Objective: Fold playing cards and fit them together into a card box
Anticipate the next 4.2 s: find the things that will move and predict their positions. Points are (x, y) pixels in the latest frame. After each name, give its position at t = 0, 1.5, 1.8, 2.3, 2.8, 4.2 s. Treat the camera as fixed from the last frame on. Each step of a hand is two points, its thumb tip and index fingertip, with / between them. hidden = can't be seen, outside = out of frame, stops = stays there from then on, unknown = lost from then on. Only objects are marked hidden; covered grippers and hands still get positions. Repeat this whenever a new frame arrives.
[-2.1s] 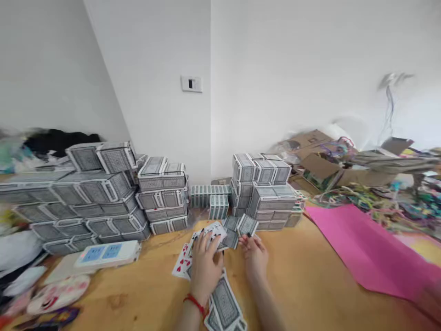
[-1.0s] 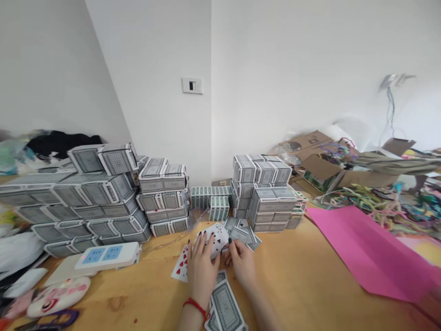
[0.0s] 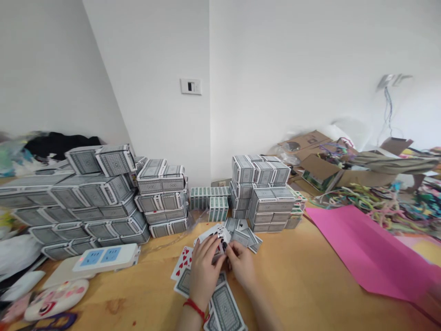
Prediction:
black-suit face card: hidden (210, 254) (217, 254) (216, 256) (212, 252) (223, 245)
red-suit face card: hidden hidden (207, 246) (209, 245) (202, 240) (222, 256)
left hand: (220, 255)/(222, 241) (201, 239)/(207, 233) (201, 238)/(210, 233) (207, 240)/(212, 233) (209, 245)/(205, 230) (216, 246)/(215, 242)
right hand: (226, 245)/(226, 255) (229, 245)/(229, 245) (226, 253)/(223, 255) (226, 252)/(220, 253) (228, 259)/(220, 238) (230, 244)/(228, 240)

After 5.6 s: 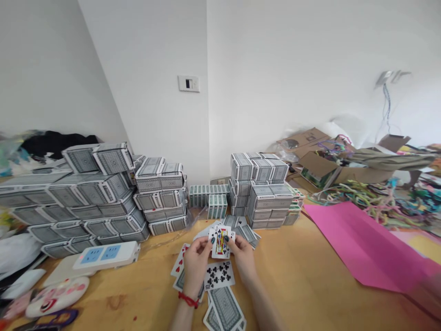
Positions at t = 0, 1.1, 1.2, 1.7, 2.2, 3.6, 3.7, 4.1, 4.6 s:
left hand: (213, 243)/(211, 240) (213, 244)/(211, 242) (213, 244)/(211, 242) (212, 245)/(215, 239) (215, 244)/(219, 238) (215, 244)/(213, 253) (214, 242)/(215, 246) (211, 241)/(211, 250) (213, 242)/(217, 240)
right hand: (229, 240)/(225, 239) (228, 239)/(224, 238) (228, 240)/(224, 238) (228, 242)/(225, 241) (228, 242)/(225, 243) (227, 244)/(225, 248) (228, 242)/(226, 247) (224, 247)/(224, 249) (229, 242)/(226, 242)

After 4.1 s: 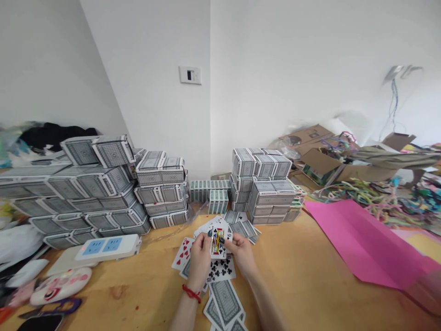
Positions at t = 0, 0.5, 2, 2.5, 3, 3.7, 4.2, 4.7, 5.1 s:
black-suit face card: (218, 242) (222, 236) (227, 234) (224, 235) (224, 238) (219, 236) stops
red-suit face card: (218, 256) (218, 249) (224, 247) (224, 249) (222, 251) (218, 249) hidden hidden hidden
left hand: (211, 236)/(211, 244) (213, 236)/(217, 235) (218, 241)/(221, 245) (217, 242)/(216, 251) (218, 243)/(211, 252) (212, 240)/(212, 238) stops
right hand: (224, 242)/(224, 244) (229, 237)/(226, 236) (233, 235)/(231, 236) (231, 235)/(229, 235) (230, 238)/(228, 236) (227, 237)/(223, 238) stops

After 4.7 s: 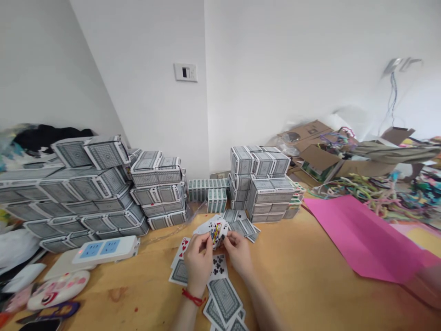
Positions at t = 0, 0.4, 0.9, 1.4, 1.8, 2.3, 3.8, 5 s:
right hand: (223, 236)/(220, 238) (223, 238)/(220, 235) (223, 238)/(220, 233) (224, 237)/(221, 235) (224, 236)/(221, 235) (225, 237)/(224, 238) (226, 239)/(227, 244) (229, 235)/(228, 239)

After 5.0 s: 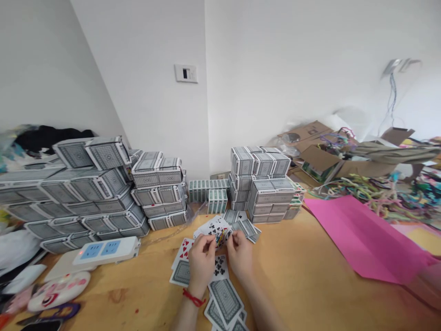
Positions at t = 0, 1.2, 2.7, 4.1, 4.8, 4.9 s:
left hand: (215, 241)/(217, 242) (220, 247)/(224, 246) (218, 245)/(222, 244) (217, 244)/(221, 243) (216, 244)/(219, 242) (215, 243)/(217, 241)

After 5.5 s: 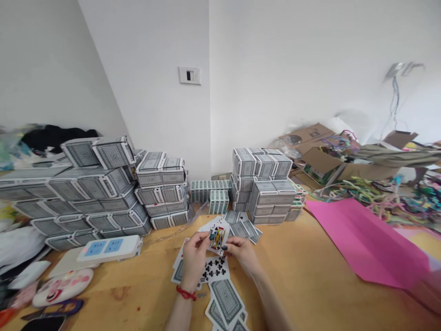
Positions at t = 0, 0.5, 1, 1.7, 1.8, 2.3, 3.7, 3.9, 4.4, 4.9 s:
black-suit face card: (217, 239) (218, 240) (211, 242) (205, 241) (205, 241) (208, 241) (220, 245) stops
left hand: (209, 238)/(210, 237) (215, 241)/(213, 243) (221, 243)/(217, 237) (213, 241)/(210, 237) (212, 240)/(209, 238) (213, 236)/(211, 236) (212, 242)/(215, 231) stops
right hand: (224, 245)/(223, 248) (223, 243)/(228, 247) (220, 252)/(223, 254) (214, 252)/(214, 259) (214, 253)/(212, 259) (215, 251)/(217, 255) (227, 238)/(223, 230) (227, 238)/(222, 231) (227, 238)/(222, 236) (227, 241)/(226, 237)

